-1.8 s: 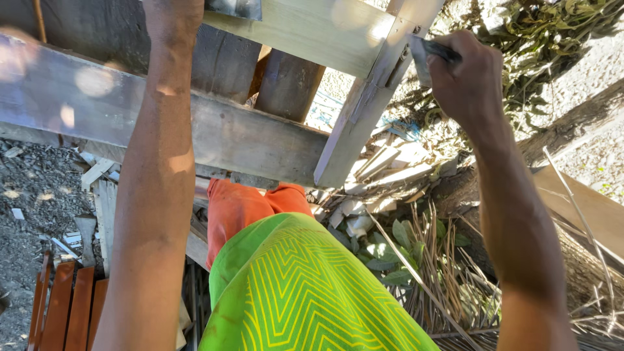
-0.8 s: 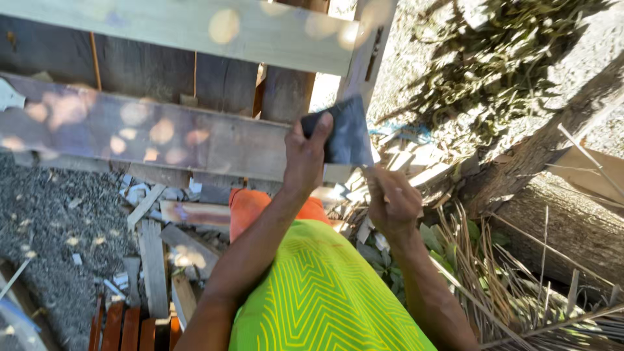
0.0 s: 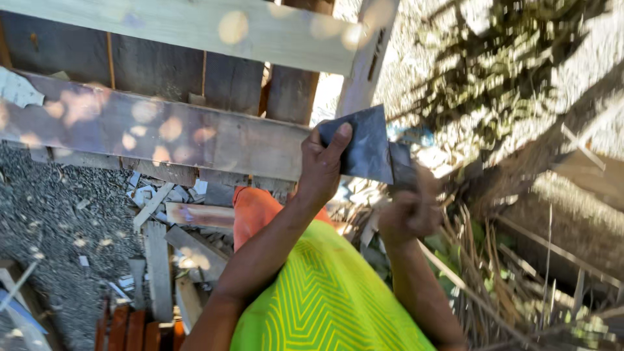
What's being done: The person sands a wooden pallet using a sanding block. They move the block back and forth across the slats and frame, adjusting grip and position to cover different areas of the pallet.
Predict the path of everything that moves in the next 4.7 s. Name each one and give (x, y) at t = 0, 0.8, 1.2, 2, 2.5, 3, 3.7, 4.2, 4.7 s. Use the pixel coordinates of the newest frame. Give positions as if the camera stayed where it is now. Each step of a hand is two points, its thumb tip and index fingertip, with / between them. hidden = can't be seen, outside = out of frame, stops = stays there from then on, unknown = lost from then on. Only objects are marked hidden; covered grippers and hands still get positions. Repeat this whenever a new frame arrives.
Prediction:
dark metal putty scraper: (359, 144) (323, 114) (324, 114) hidden hidden hidden (255, 12) outside outside
dark metal putty scraper: (403, 171) (378, 165) (367, 165) (378, 40) (377, 48) (435, 102) (455, 97) outside outside
left hand: (345, 127)/(346, 125) (302, 116)/(305, 111) (303, 118)/(307, 108) unknown
right hand: (401, 193)/(408, 177) (386, 164)/(395, 151) (376, 163)/(384, 149) (391, 37)/(376, 39) (388, 46)/(376, 46) (435, 105)/(438, 93) (457, 97)/(460, 85) outside outside

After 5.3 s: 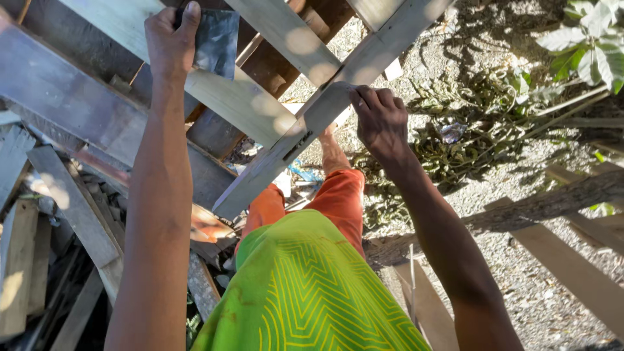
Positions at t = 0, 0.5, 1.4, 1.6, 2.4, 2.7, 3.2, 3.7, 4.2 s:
dark metal putty scraper: (341, 98) (371, 74) (428, 5) (430, 13) outside outside (414, 25) (420, 21) (405, 31)
right hand: (360, 106)/(351, 94) (367, 108)/(348, 90) (424, 38)/(408, 27) (427, 44)/(409, 32) (448, 27)/(431, 14) (450, 19)/(431, 6) (433, 34)/(425, 11) (435, 25)/(434, 7) (412, 47)/(406, 27)

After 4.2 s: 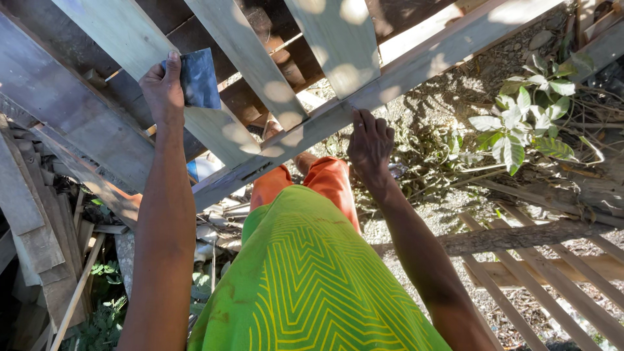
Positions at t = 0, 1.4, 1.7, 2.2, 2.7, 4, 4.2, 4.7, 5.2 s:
dark metal putty scraper: (195, 80) (246, 154) (256, 159) (335, 135) (591, 70) (501, 38) (499, 39) (519, 23) (565, 4)
dark metal putty scraper: (354, 112) (372, 105) (373, 106) (387, 161) (588, 131) outside outside outside outside
left hand: (173, 50)/(177, 80) (236, 145)/(234, 139) (248, 151)/(245, 143) (335, 132)/(339, 123) (594, 69)/(577, 70) (496, 11)/(490, 22) (494, 12)/(490, 25) outside/(509, 14) outside
right hand: (358, 126)/(355, 110) (364, 132)/(356, 113) (363, 121)/(359, 106) (376, 173)/(388, 154) (596, 130)/(600, 116) outside outside outside outside

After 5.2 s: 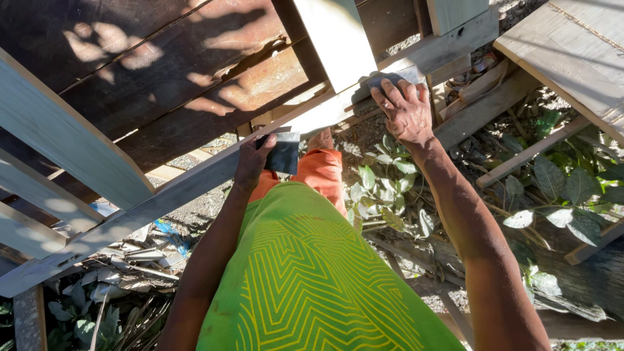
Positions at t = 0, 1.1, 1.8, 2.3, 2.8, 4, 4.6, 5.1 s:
dark metal putty scraper: (280, 152) (358, 107) (363, 125) (318, 135) (311, 135) (308, 132) (310, 119) (316, 111)
dark metal putty scraper: (396, 82) (392, 150) (467, 93) (465, 42) (458, 45) (487, 44) (355, 145) (372, 171)
left hand: (274, 136)/(276, 134) (347, 99)/(354, 91) (358, 111)/(360, 107) (311, 120)/(312, 122) (300, 120)/(300, 123) (298, 121)/(296, 113) (298, 105)/(302, 98) (297, 108)/(301, 101)
right hand: (391, 108)/(375, 87) (399, 157)/(400, 141) (468, 99)/(475, 86) (464, 50)/(464, 32) (466, 51)/(462, 39) (483, 51)/(482, 37) (362, 149)/(357, 129) (376, 169)/(380, 164)

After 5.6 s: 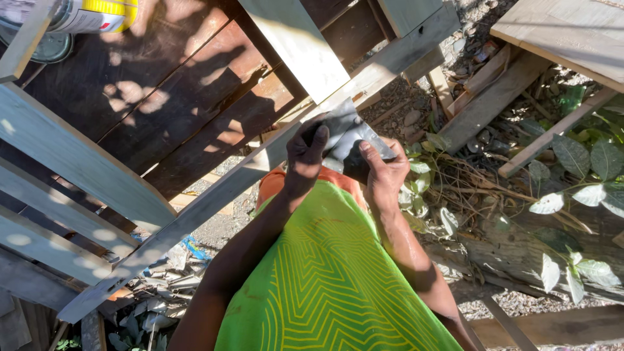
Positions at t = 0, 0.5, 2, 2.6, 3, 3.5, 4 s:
dark metal putty scraper: (330, 125) (299, 147) (286, 159) (289, 157) (282, 160) (287, 157) (222, 162)
dark metal putty scraper: (363, 152) (436, 51) (431, 38) (431, 44) (421, 45) (373, 102) (260, 179)
left hand: (325, 130)/(331, 123) (288, 136)/(289, 134) (274, 148)/(276, 150) (277, 147)/(279, 149) (271, 149)/(273, 150) (274, 148)/(276, 148) (202, 156)/(198, 145)
right hand: (366, 146)/(371, 144) (437, 60)/(434, 44) (437, 53)/(430, 34) (438, 58)/(428, 42) (428, 57)/(418, 42) (382, 105)/(376, 98) (257, 179)/(245, 172)

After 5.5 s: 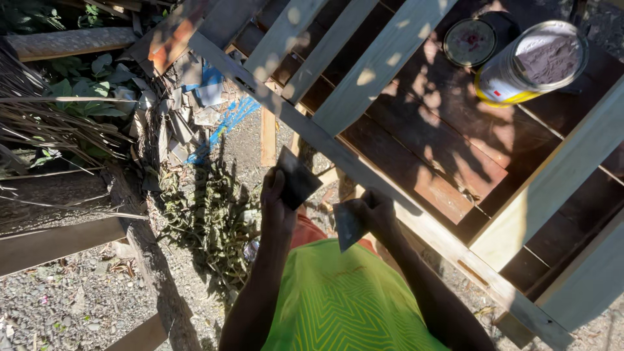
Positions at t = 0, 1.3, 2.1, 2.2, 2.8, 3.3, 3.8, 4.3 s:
dark metal putty scraper: (295, 180) (222, 171) (190, 160) (195, 156) (243, 138) (241, 140) (240, 137) (233, 120)
dark metal putty scraper: (351, 222) (216, 155) (242, 144) (244, 146) (269, 130) (264, 123) (266, 119) (248, 116)
left hand: (282, 172)/(286, 164) (224, 169)/(233, 155) (188, 156)/(182, 144) (198, 156)/(194, 147) (233, 128)/(262, 123) (230, 132)/(257, 133) (233, 132)/(253, 132) (226, 114)/(245, 110)
right hand: (353, 199)/(360, 201) (220, 155)/(226, 144) (237, 137)/(249, 134) (245, 135)/(256, 132) (270, 123)/(280, 115) (260, 117)/(271, 113) (259, 117)/(271, 111) (246, 113)/(255, 104)

